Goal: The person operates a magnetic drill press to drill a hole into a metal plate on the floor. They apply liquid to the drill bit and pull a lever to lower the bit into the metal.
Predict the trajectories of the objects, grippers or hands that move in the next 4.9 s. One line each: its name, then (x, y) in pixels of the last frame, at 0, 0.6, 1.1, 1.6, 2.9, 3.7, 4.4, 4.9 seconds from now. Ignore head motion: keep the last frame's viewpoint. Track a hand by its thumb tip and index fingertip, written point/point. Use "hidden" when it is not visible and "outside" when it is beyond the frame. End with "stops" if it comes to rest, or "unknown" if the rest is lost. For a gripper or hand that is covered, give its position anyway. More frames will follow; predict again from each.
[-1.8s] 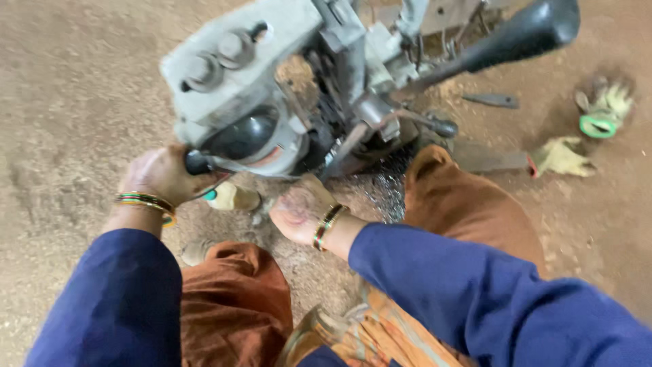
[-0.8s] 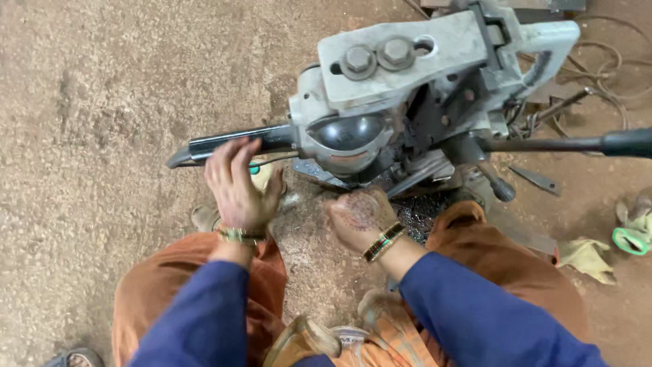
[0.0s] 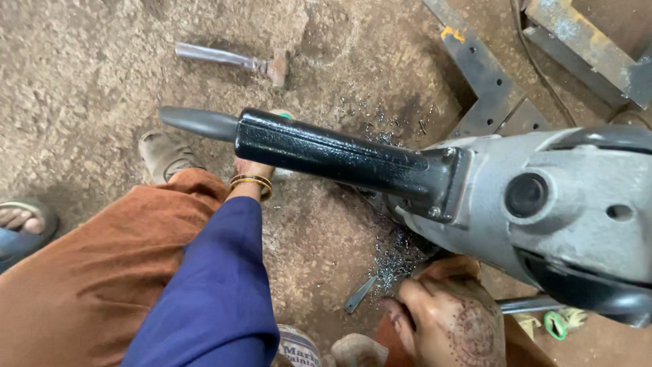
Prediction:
plastic squirt bottle with green cap: (279, 122) (266, 185) (295, 208) (302, 215) (304, 211) (282, 172) (261, 135) (281, 133)
three-spoke drill feed lever with black grips: (560, 303) (582, 299) (600, 295) (581, 286) (586, 293) (610, 299) (622, 297) (648, 310)
left hand: (282, 138)/(266, 131) (284, 176)/(261, 166) (324, 197)/(308, 181) (325, 202)/(313, 186) (324, 209)/(317, 196) unknown
right hand: (386, 306)/(407, 302) (406, 265)/(413, 254) (384, 277)/(405, 276) (374, 280)/(395, 278) (374, 284)/(393, 275) (375, 294)/(392, 279) (373, 298)/(389, 282) (377, 291)/(397, 285)

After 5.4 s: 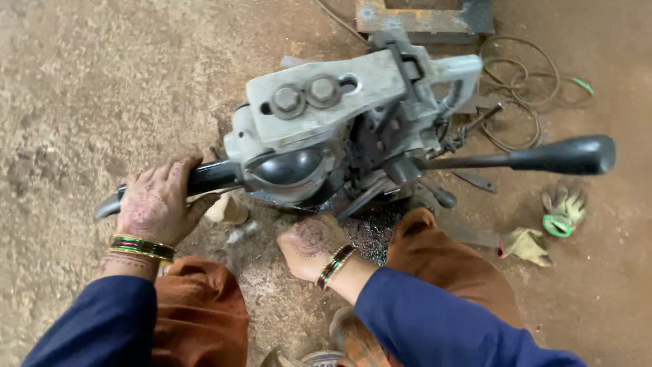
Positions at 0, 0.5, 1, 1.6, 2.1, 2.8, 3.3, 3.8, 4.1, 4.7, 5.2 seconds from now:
three-spoke drill feed lever with black grips: (403, 169) (400, 163) (394, 154) (370, 171) (366, 180) (365, 177) (364, 178) (362, 180) (361, 180) (363, 180) (379, 168)
left hand: (220, 195)/(198, 158) (228, 204)/(209, 181) (225, 203)/(198, 177) (212, 210)/(188, 186) (212, 210)/(189, 189) (213, 211)/(186, 189) (211, 209)/(182, 183) (214, 212)/(184, 184) (211, 208)/(185, 176) (211, 212)/(181, 181) (212, 200)/(180, 181)

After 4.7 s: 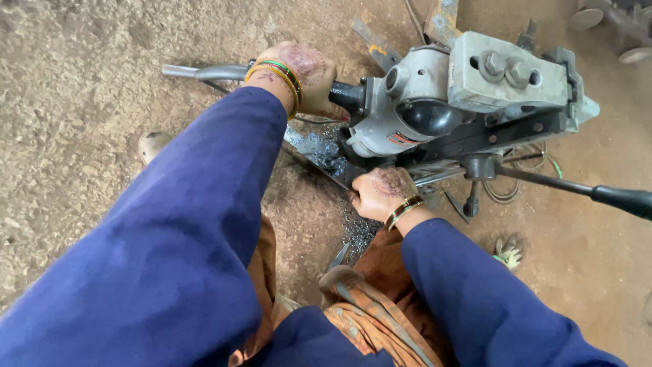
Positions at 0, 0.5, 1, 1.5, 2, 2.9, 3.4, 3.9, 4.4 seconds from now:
three-spoke drill feed lever with black grips: (481, 167) (482, 166) (441, 160) (437, 151) stops
left hand: (346, 124)/(320, 81) (354, 114)/(325, 80) (298, 98)/(262, 57) (292, 99)/(252, 56) (310, 104)/(272, 65) (313, 106)/(274, 64) (312, 109)/(273, 66) (319, 106)/(281, 66) (319, 108)/(281, 66)
right hand: (352, 196)/(363, 195) (365, 196)/(367, 194) (355, 184)/(344, 183) (352, 180)/(340, 181) (350, 184)/(341, 186) (349, 185)/(338, 186) (348, 180)/(338, 185) stops

